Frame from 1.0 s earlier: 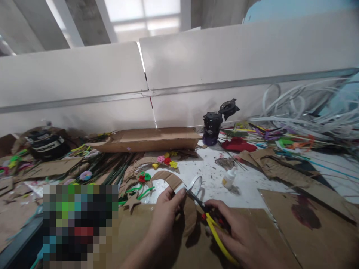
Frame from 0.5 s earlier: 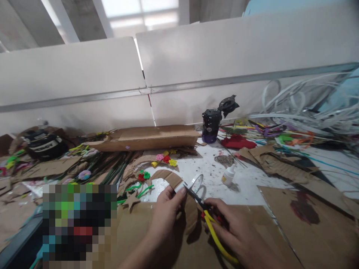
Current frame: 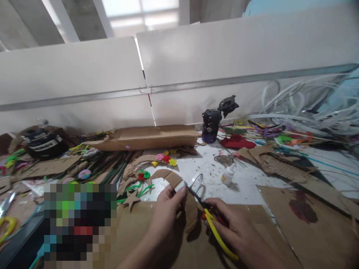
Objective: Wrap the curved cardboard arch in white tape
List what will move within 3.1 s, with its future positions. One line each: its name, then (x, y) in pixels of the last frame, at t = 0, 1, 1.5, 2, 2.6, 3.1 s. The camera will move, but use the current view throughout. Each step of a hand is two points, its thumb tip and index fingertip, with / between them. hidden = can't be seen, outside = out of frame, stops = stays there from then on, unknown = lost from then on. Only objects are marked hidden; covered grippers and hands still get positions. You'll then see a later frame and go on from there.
curved cardboard arch: (180, 187) (177, 183) (177, 183) (179, 181) (181, 178) (178, 178)
red and yellow handled scissors: (206, 209) (228, 218) stops
coiled white tape strip: (196, 185) (201, 197) (200, 187) (200, 184) (200, 179) (198, 184)
left hand: (190, 186)/(187, 184) (183, 181)/(183, 179) (185, 182)/(183, 180) unknown
right hand: (205, 216)/(198, 209) (216, 194)/(202, 186) (198, 180)/(192, 179) (189, 183)/(188, 185) (192, 178)/(189, 178) (198, 180)/(193, 175)

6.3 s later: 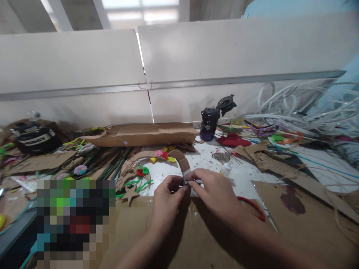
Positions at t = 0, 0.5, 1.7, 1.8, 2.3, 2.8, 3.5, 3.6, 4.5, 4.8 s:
coiled white tape strip: (197, 184) (197, 184) (196, 185) (195, 184) (200, 179) (201, 178) (202, 177) (202, 177) (202, 179) (202, 180)
left hand: (187, 185)/(185, 183) (189, 186)/(188, 182) (186, 181)/(186, 182) (184, 180)/(185, 181) (183, 179)/(181, 179) (185, 180)/(183, 180) (187, 181)/(183, 181) (187, 181)/(183, 181) (193, 181)/(189, 184) (193, 183)/(185, 187)
right hand: (194, 181)/(190, 184) (193, 181)/(189, 184) (192, 182)/(186, 182) (192, 183)/(183, 179) (196, 176)/(194, 180) (195, 174)/(196, 179) (196, 174)/(196, 179) (196, 174)/(196, 178) (193, 179)/(194, 180) (192, 180)/(193, 182)

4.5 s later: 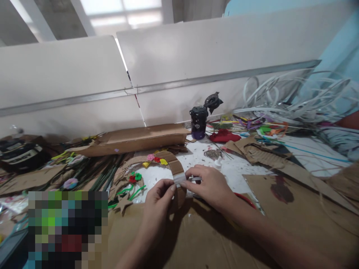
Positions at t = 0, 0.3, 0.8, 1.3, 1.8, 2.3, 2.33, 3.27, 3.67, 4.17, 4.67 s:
curved cardboard arch: (179, 179) (178, 180) (175, 181) (175, 182) (174, 183) (174, 186) (173, 186) (171, 184) (171, 183) (173, 185) (178, 186)
red and yellow handled scissors: (243, 200) (243, 200) (243, 200) (243, 200) (243, 200) (243, 200) (243, 200) (219, 208) (222, 210) (228, 217) (219, 217)
coiled white tape strip: (194, 180) (193, 181) (192, 181) (193, 181) (193, 182) (193, 183) (193, 183) (193, 185) (193, 185) (194, 185) (199, 190)
left hand: (181, 184)/(179, 187) (182, 186)/(176, 191) (182, 185)/(176, 185) (180, 184)/(175, 186) (180, 185)/(176, 186) (186, 188)/(182, 184) (186, 188)/(181, 184) (180, 186)/(177, 187) (180, 186)/(175, 187) (183, 187)/(182, 183) (189, 189)/(187, 185)
right hand: (184, 181)/(185, 182) (183, 182)/(185, 184) (183, 182)/(182, 185) (186, 183)/(184, 186) (185, 183)/(185, 187) (185, 184)/(182, 186) (185, 183)/(182, 186) (231, 216)/(213, 202) (240, 215)/(215, 203) (234, 227)/(217, 212) (225, 240)/(208, 214)

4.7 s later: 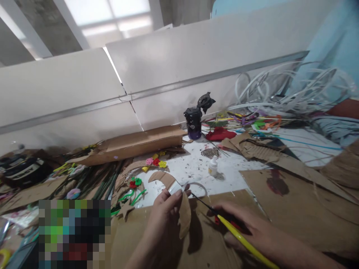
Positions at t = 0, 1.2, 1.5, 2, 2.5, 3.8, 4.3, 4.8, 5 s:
curved cardboard arch: (176, 188) (178, 191) (178, 191) (178, 191) (178, 193) (179, 193) (178, 193) (171, 188) (168, 186)
red and yellow handled scissors: (218, 215) (203, 210) (203, 209) (204, 209) (204, 210) (205, 210) (209, 207) (226, 218) (232, 222)
right hand: (223, 237)/(207, 214) (204, 225)/(192, 204) (203, 223)/(191, 201) (202, 223)/(191, 201) (203, 221)/(190, 203) (203, 221)/(191, 204) (204, 220)/(196, 206) unknown

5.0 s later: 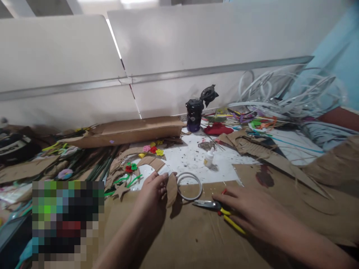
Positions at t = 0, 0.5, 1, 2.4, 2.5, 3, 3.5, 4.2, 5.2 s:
curved cardboard arch: (164, 172) (163, 171) hidden (173, 169) stops
red and yellow handled scissors: (220, 207) (234, 197) stops
coiled white tape strip: (189, 186) (187, 187) (188, 184) (183, 175) (183, 176) (184, 176) (183, 176) (184, 175) (187, 173)
left hand: (171, 175)/(164, 176) (169, 185)/(163, 178) unknown
right hand: (229, 209)/(214, 202) (197, 202)/(191, 205) (190, 198)/(191, 203) (180, 175)/(180, 180) (179, 175)/(180, 179) (180, 174)/(180, 179) (179, 174)/(179, 178) (181, 174)/(181, 179) (183, 171)/(183, 175)

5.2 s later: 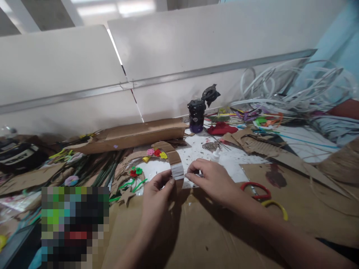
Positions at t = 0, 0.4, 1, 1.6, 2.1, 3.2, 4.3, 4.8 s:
left hand: (179, 179)/(177, 170) (181, 179)/(179, 171) (182, 179)/(180, 171) (182, 178)/(179, 173) (180, 178)/(177, 175) (181, 179)/(177, 176) (187, 182)/(180, 174) (186, 180)/(180, 174)
right hand: (189, 174)/(189, 177) (189, 173)/(190, 176) (187, 174)/(189, 176) (187, 177)/(189, 179) (187, 177)/(189, 180) (189, 176)/(190, 181) (191, 174)/(184, 172) (220, 182)/(210, 174)

